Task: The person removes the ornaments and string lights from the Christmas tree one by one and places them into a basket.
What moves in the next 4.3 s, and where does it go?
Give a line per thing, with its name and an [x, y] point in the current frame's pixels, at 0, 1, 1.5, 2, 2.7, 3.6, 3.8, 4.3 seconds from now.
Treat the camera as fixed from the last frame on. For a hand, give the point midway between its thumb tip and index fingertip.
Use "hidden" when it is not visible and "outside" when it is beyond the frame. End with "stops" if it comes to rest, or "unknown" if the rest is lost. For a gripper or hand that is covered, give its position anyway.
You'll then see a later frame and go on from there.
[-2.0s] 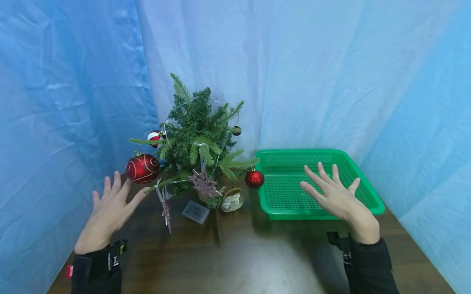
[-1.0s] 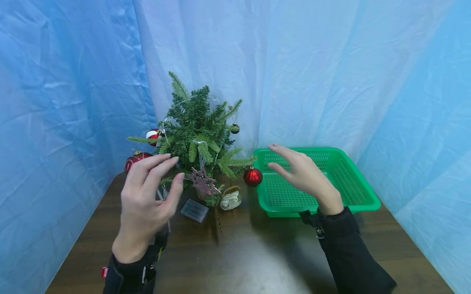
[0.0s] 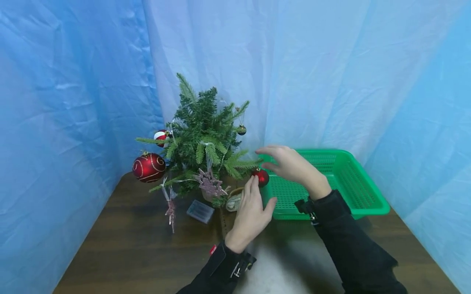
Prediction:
small shiny red ball ornament: [261, 177] [261, 177] [261, 177] [264, 171] [262, 173] [266, 182] stops
right hand: [256, 160] [262, 162] [266, 162] [270, 161] [263, 152] [269, 169] [270, 173] [272, 174]

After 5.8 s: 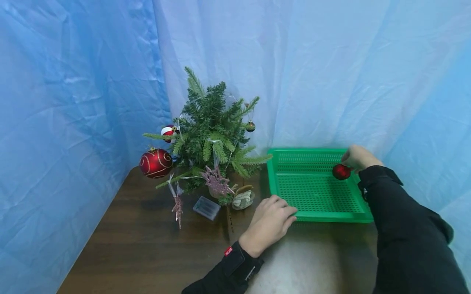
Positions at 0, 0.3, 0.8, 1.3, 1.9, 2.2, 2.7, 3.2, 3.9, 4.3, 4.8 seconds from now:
snowman ornament with tan hat: [243, 198] [243, 198] [243, 198] [243, 198] [243, 198] [243, 198] [243, 198] [243, 198] [246, 196] [248, 197] [253, 202]
left hand: [294, 213] [294, 214] [295, 213] [295, 213] [294, 213] [291, 209] [264, 195] [249, 201] [240, 192] stops
right hand: [339, 163] [341, 165] [342, 164] [341, 166] [338, 161] [330, 154] [295, 160] [264, 171] [254, 177] [253, 178] [245, 180]

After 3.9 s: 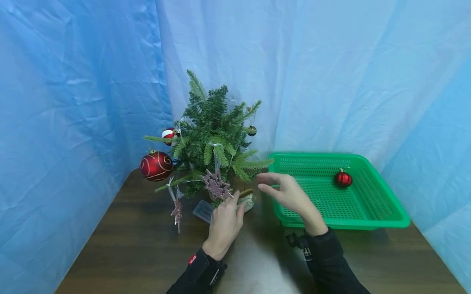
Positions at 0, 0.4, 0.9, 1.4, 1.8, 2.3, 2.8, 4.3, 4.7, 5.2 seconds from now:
snowman ornament with tan hat: [247, 201] [248, 202] [253, 207] [255, 210] [255, 209] [256, 208] [259, 207] [272, 219] [273, 218] [277, 214]
left hand: [240, 196] [241, 198] [241, 199] [242, 200] [242, 200] [242, 198] [247, 196] [261, 202] stops
right hand: [255, 181] [254, 183] [246, 184] [245, 181] [247, 182] [250, 183] [260, 185] [268, 197] [268, 196] [274, 191]

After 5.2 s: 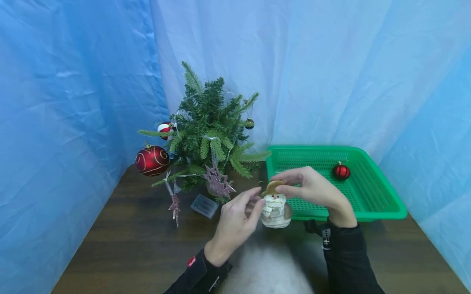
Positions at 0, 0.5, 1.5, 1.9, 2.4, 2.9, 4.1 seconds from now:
snowman ornament with tan hat: [275, 208] [316, 183] [337, 183] [336, 184] stops
left hand: [261, 194] [282, 211] [287, 213] stops
right hand: [272, 185] [303, 163] [323, 167] [322, 170] [322, 169] [324, 168] [313, 164]

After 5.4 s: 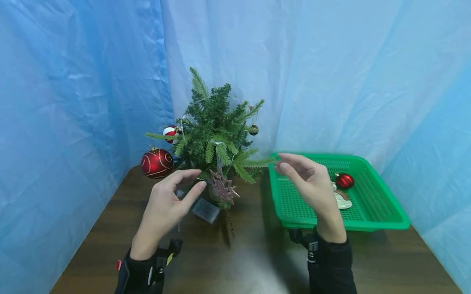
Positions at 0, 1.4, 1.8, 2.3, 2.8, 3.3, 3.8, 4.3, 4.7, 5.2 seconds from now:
pink glitter star ornament: [222, 187] [217, 186] [217, 186] [220, 189] [221, 191] [221, 189] [220, 189] [220, 189] [220, 190] [221, 197]
left hand: [201, 178] [211, 179] [213, 179] [214, 181] [209, 184] [206, 184] [205, 182] [204, 182] [204, 185] [207, 191]
right hand: [277, 163] [224, 167] [223, 167] [219, 170] [224, 167] [227, 167] [231, 165] [231, 169] [232, 169] [228, 173]

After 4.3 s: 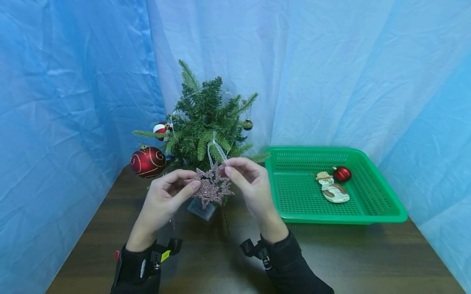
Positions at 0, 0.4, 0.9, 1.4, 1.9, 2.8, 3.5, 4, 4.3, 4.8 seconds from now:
pink glitter star ornament: [213, 187] [214, 188] [215, 196] [216, 194] [233, 193] [308, 171] [307, 180] [305, 184] [304, 190] [303, 190]
left hand: [196, 181] [196, 184] [200, 190] [201, 190] [211, 185] [286, 213] [284, 215] stops
right hand: [223, 167] [225, 167] [220, 171] [224, 176] [245, 170] [305, 150] [303, 159] [302, 164] [300, 169] [300, 173]

